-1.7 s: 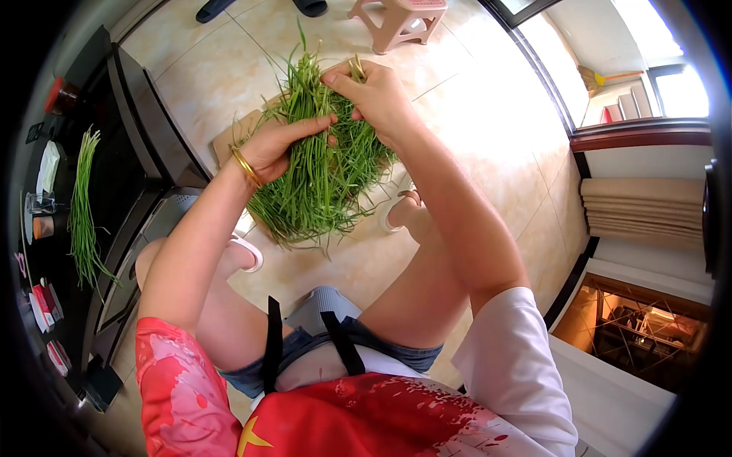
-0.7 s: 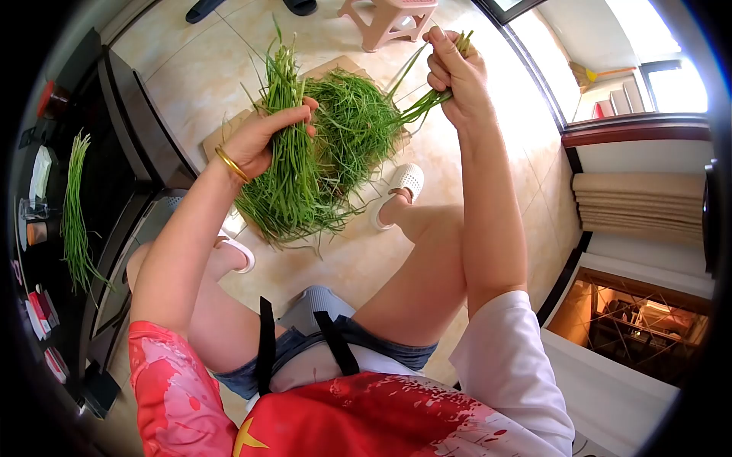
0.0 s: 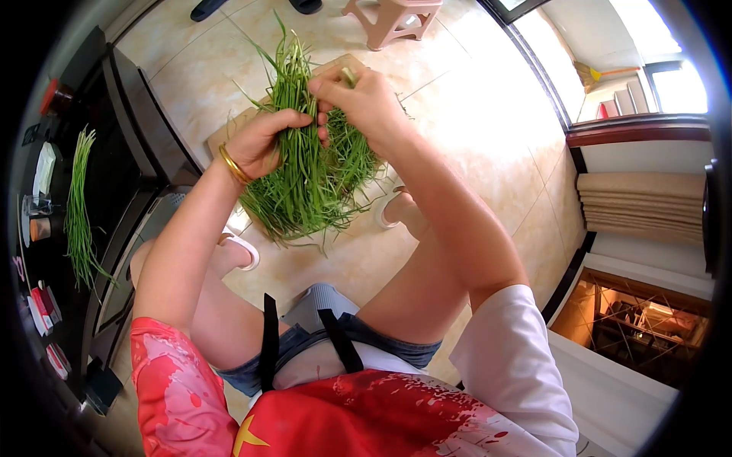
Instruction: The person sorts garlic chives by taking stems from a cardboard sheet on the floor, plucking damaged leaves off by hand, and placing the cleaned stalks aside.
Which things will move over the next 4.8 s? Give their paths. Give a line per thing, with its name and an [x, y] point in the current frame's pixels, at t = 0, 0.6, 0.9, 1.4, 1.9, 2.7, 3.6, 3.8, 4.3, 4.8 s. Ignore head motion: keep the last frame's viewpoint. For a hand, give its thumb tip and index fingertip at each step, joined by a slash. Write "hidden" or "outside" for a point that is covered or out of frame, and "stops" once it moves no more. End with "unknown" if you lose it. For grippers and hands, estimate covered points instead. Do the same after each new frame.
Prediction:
small bunch of garlic chives: [360, 101] [395, 99] [359, 112] [432, 104] [383, 119] [451, 90] [390, 131] [388, 130] [385, 116] [443, 101]
left hand: [305, 115]/[324, 108] [307, 115]/[321, 107] [317, 118]/[330, 109] [298, 118]/[330, 102] [312, 109]/[337, 101] [314, 105]/[327, 102] [314, 116]/[328, 119] [310, 113]/[327, 116] [325, 126]/[346, 124] [316, 124]/[339, 122]
right hand: [314, 83]/[316, 90] [388, 51]/[381, 55] [315, 96]/[325, 90] [402, 46]/[408, 39] [332, 88]/[340, 86] [474, 24]/[464, 27] [338, 104]/[343, 101] [342, 90]/[342, 90] [337, 58]/[339, 60] [437, 47]/[431, 52]

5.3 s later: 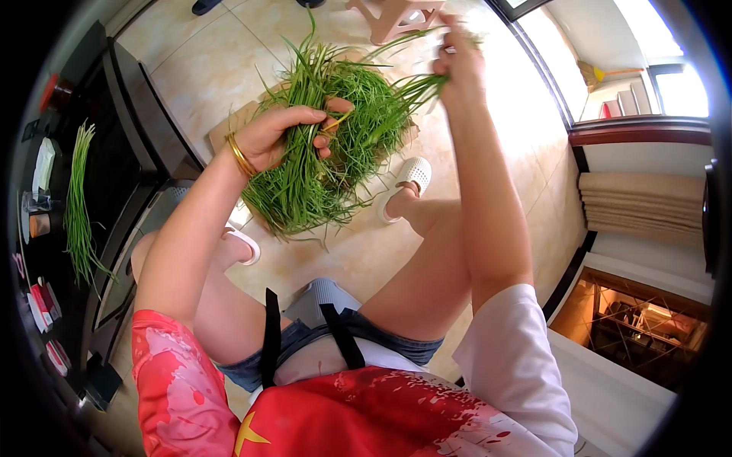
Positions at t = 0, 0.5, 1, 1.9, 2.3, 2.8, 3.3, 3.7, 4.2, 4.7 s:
large bunch of garlic chives: [301, 139] [305, 137] [306, 140] [308, 135] [307, 136] [315, 133] stops
small bunch of garlic chives: [423, 88] [391, 113] [384, 118] [394, 124] [389, 121] [384, 139] [400, 121] [414, 115] [424, 111] [381, 132]
left hand: [323, 115]/[348, 108] [324, 113]/[348, 105] [324, 117]/[350, 111] [318, 106]/[351, 103] [314, 99]/[348, 99] [313, 94]/[332, 97] [312, 97]/[335, 98] [310, 93]/[331, 94] [303, 92]/[325, 91] [304, 91]/[329, 87]
right hand: [454, 22]/[440, 26] [358, 50]/[363, 59] [342, 72]/[345, 69] [351, 81]/[354, 80] [353, 70]/[359, 71] [333, 116]/[344, 103] [362, 65]/[370, 72] [393, 49]/[391, 59] [392, 60]/[395, 58] [326, 95]/[343, 101]

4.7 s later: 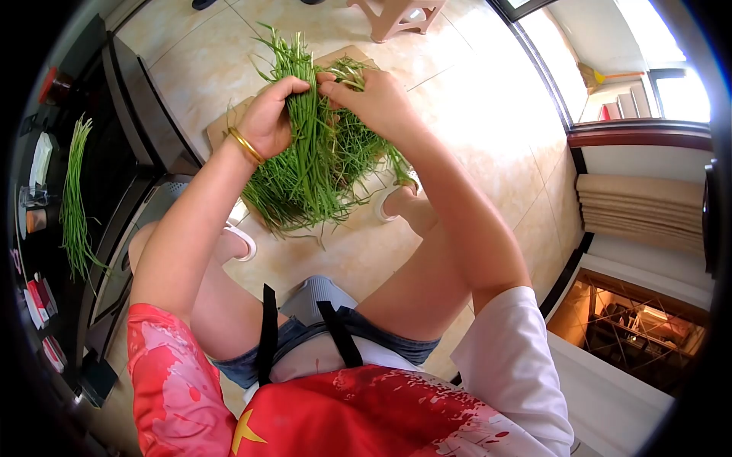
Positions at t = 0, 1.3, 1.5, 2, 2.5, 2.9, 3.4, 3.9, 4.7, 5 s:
small bunch of garlic chives: [381, 128] [397, 92] [454, 69] [437, 97] [374, 118] [363, 123] [391, 96] [476, 90] [383, 106] [443, 88]
left hand: [304, 85]/[330, 81] [310, 84]/[337, 79] [308, 85]/[336, 79] [313, 88]/[340, 81] [312, 86]/[338, 85] [312, 85]/[337, 84] [308, 82]/[336, 73] [305, 83]/[332, 73] [314, 76]/[345, 81] [309, 80]/[337, 81]
right hand: [326, 89]/[343, 96] [408, 16]/[405, 28] [515, 26]/[492, 29] [425, 31]/[424, 30] [351, 54]/[349, 60] [323, 76]/[337, 80] [415, 27]/[418, 38] [536, 56]/[533, 58] [346, 48]/[349, 47] [491, 20]/[475, 21]

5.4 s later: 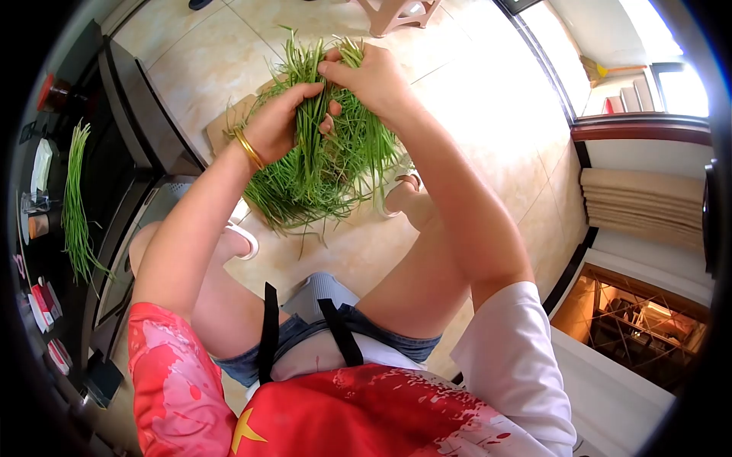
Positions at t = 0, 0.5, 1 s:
small bunch of garlic chives: [369, 117] [459, 92] [370, 114]
left hand: [314, 85]/[340, 87] [302, 87]/[324, 87] [330, 89]/[349, 92]
right hand: [325, 67]/[334, 64] [489, 17]/[478, 21] [335, 51]/[346, 55]

